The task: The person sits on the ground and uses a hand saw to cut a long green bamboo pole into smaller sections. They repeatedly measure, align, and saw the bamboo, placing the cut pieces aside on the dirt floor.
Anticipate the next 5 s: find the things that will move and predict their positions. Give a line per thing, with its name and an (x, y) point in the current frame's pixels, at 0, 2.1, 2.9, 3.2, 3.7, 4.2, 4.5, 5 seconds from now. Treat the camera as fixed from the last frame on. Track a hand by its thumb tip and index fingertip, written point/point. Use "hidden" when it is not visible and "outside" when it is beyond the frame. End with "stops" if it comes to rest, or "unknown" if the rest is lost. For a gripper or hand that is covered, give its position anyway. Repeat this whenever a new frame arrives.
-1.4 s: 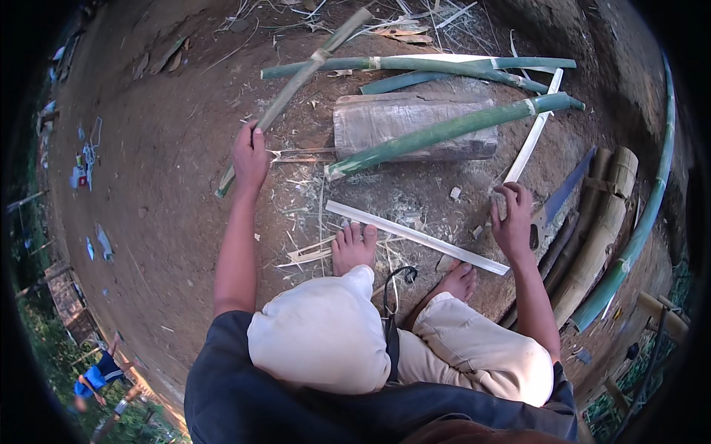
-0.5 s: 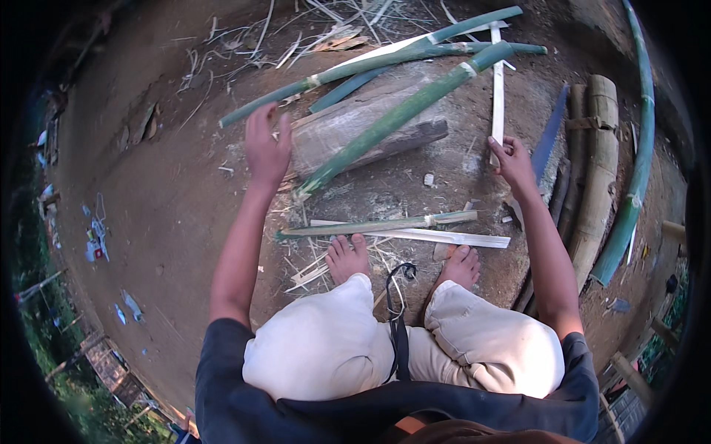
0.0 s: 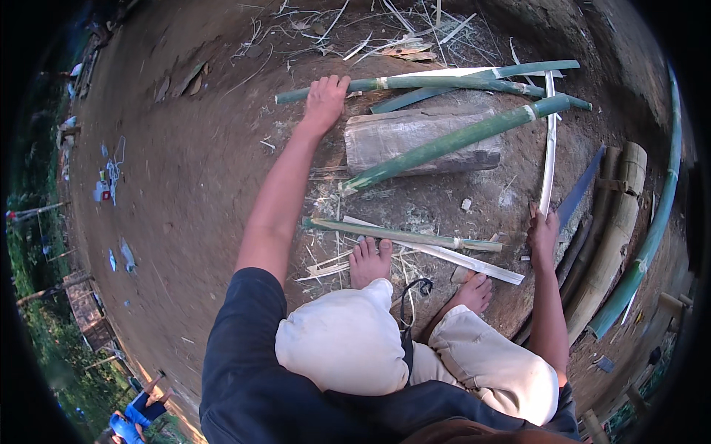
flat white bamboo strip: (551, 144) (557, 170) stops
long green split bamboo pole: (439, 82) (446, 79) (477, 110) (478, 112) (485, 115) (487, 132) (484, 126) (448, 39)
left hand: (345, 94)/(345, 82) (227, 134)/(221, 116) (229, 235)/(232, 239) (244, 259)/(245, 264) (254, 265)/(253, 267) (261, 273)/(260, 272) (306, 215)/(304, 199) unknown
right hand: (538, 208)/(533, 208) (513, 98)/(536, 53) (608, 131)/(598, 115) (616, 129)/(599, 117) (621, 128)/(616, 106) (651, 157)/(631, 122) (658, 143)/(635, 109) unknown

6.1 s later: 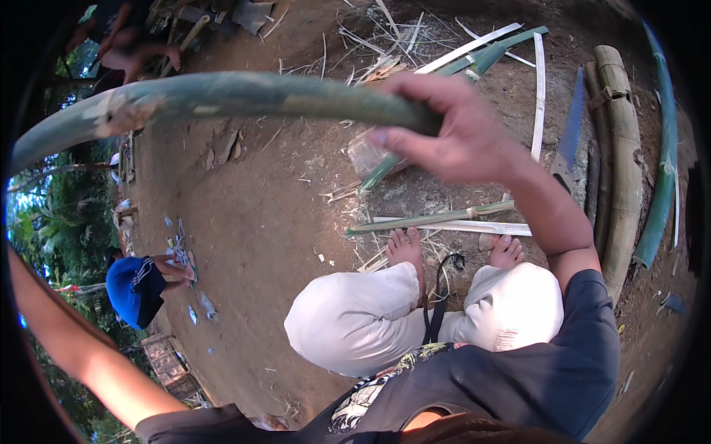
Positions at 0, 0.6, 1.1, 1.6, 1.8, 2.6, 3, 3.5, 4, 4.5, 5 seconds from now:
long green split bamboo pole: (233, 94) (450, 129) (470, 123) (459, 116) (450, 120) (430, 118) (433, 115) (433, 117) (433, 116) (426, 122) (425, 123)
right hand: (377, 142)/(376, 123) (546, 58)/(529, 38) (576, 44)/(558, 28) (557, 50)/(529, 39) (550, 65)/(511, 39) (511, 93)/(489, 74) (522, 95)/(497, 73) (524, 93)/(499, 71) (525, 91)/(499, 70) (526, 89)/(503, 70) (529, 83)/(503, 65)

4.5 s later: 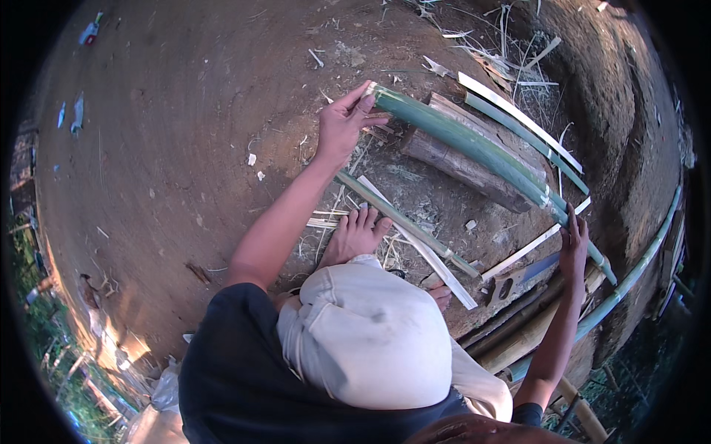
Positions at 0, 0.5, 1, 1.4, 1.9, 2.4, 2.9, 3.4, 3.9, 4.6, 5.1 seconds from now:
long green split bamboo pole: (511, 171) (508, 168) (507, 170) (507, 175) (511, 178) (514, 179) (514, 181) (515, 181) (524, 179) (517, 174) (514, 173)
left hand: (372, 97)/(370, 82) (378, 105)/(377, 89) (379, 106)/(383, 103) (367, 103)/(371, 105) (356, 90)/(367, 88) (351, 86)/(361, 74) (350, 86)/(363, 88) (358, 99)/(366, 98) (363, 97)/(381, 94) (365, 103)/(363, 96) (365, 104)/(364, 94)
right hand: (565, 229)/(571, 205) (570, 229)/(575, 204) (570, 229)/(575, 206) (573, 238)/(579, 211) (572, 250)/(581, 221) (573, 248)/(579, 216) (574, 253)/(581, 221) (577, 245)/(578, 209) (584, 249)/(589, 213) (579, 237)/(579, 206) (574, 231)/(573, 202)

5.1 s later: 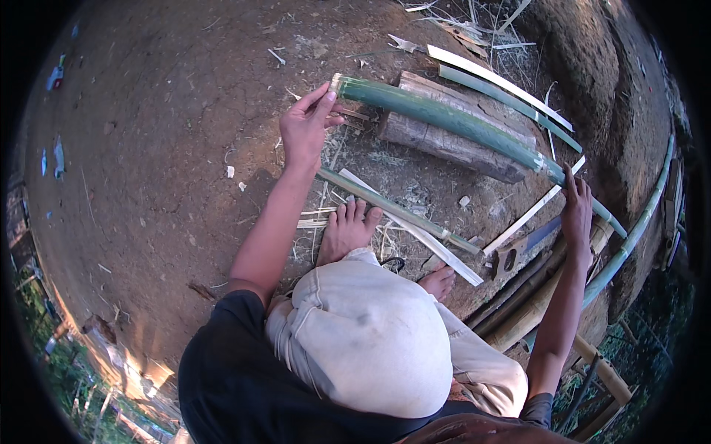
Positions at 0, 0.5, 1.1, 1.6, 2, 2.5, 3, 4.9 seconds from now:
long green split bamboo pole: (500, 142) (502, 143) (502, 144) (509, 150) (505, 154) (482, 147) (495, 152) (506, 159)
shorter green bamboo section with frayed end: (467, 117) (467, 117) (467, 117) (467, 117) (467, 117) (465, 113) (502, 117) (460, 131)
left hand: (332, 95)/(329, 84) (332, 94)/(328, 85) (330, 90)/(326, 84) (320, 93)/(316, 87) (313, 92)/(312, 86) (317, 93)/(313, 92) (321, 98)/(314, 98) (356, 110)/(346, 96)
right hand: (571, 193)/(567, 164) (568, 192)/(566, 165) (567, 194)/(565, 167) (561, 192)/(572, 176) (556, 192)/(567, 166) (574, 156)/(571, 148) (603, 187)/(599, 178) (577, 196)/(576, 188)

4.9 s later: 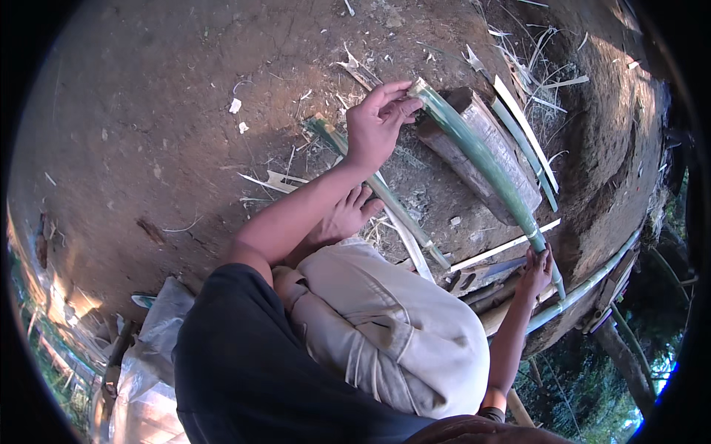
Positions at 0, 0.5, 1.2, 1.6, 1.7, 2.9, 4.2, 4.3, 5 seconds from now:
long green split bamboo pole: (513, 202) (514, 204) (513, 202) (506, 198) (515, 201) (520, 206) (537, 217) (542, 211) (529, 191)
shorter green bamboo section with frayed end: (483, 159) (481, 156) (480, 153) (487, 161) (498, 167) (500, 177) hidden hidden (520, 150)
left hand: (413, 101)/(406, 81) (412, 103)/(410, 88) (412, 105)/(408, 82) (412, 97)/(403, 80) (401, 90)/(390, 75) (383, 63)/(369, 54) (523, 216)/(540, 205) (522, 210)/(536, 198) (521, 197)/(528, 189)
right hand: (548, 251)/(548, 243) (548, 253)/(546, 247) (547, 252)/(545, 247) (541, 260)/(538, 255) (541, 252)/(538, 248) (543, 235)/(536, 232) (541, 214)/(536, 211) (542, 208)/(539, 205) (532, 204)/(521, 200)

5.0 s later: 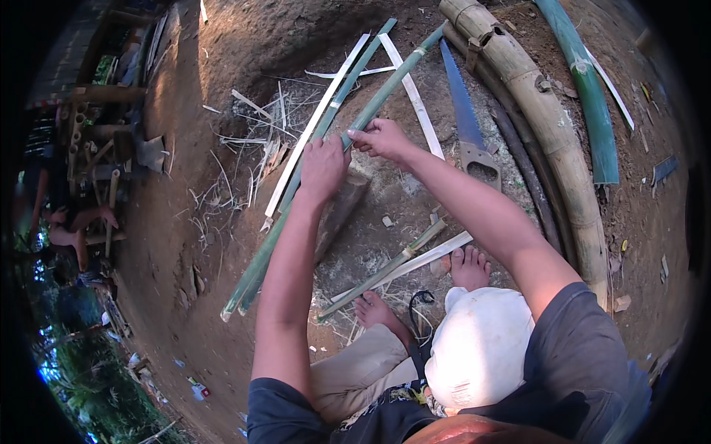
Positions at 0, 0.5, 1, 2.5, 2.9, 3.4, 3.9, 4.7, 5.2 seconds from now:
long green split bamboo pole: (339, 144) (330, 157) (330, 158) (340, 151) (336, 149) stops
hand saw with blue blade and wooden handle: (467, 120) (469, 125) (466, 125) (407, 141) (395, 164) (405, 176) (402, 174) (394, 161) (396, 159)
left hand: (349, 153)/(337, 148) (351, 154)/(338, 148) (347, 155)/(333, 150) (359, 145)/(342, 141) (340, 143)/(335, 154) stops
right hand: (351, 133)/(360, 137) (473, 202)/(476, 180) (478, 199)/(473, 176) (454, 197)/(457, 197) (435, 209)/(445, 211) (453, 219)/(464, 222) (448, 222)/(457, 222) (438, 203)/(440, 203) (436, 207)/(437, 205)

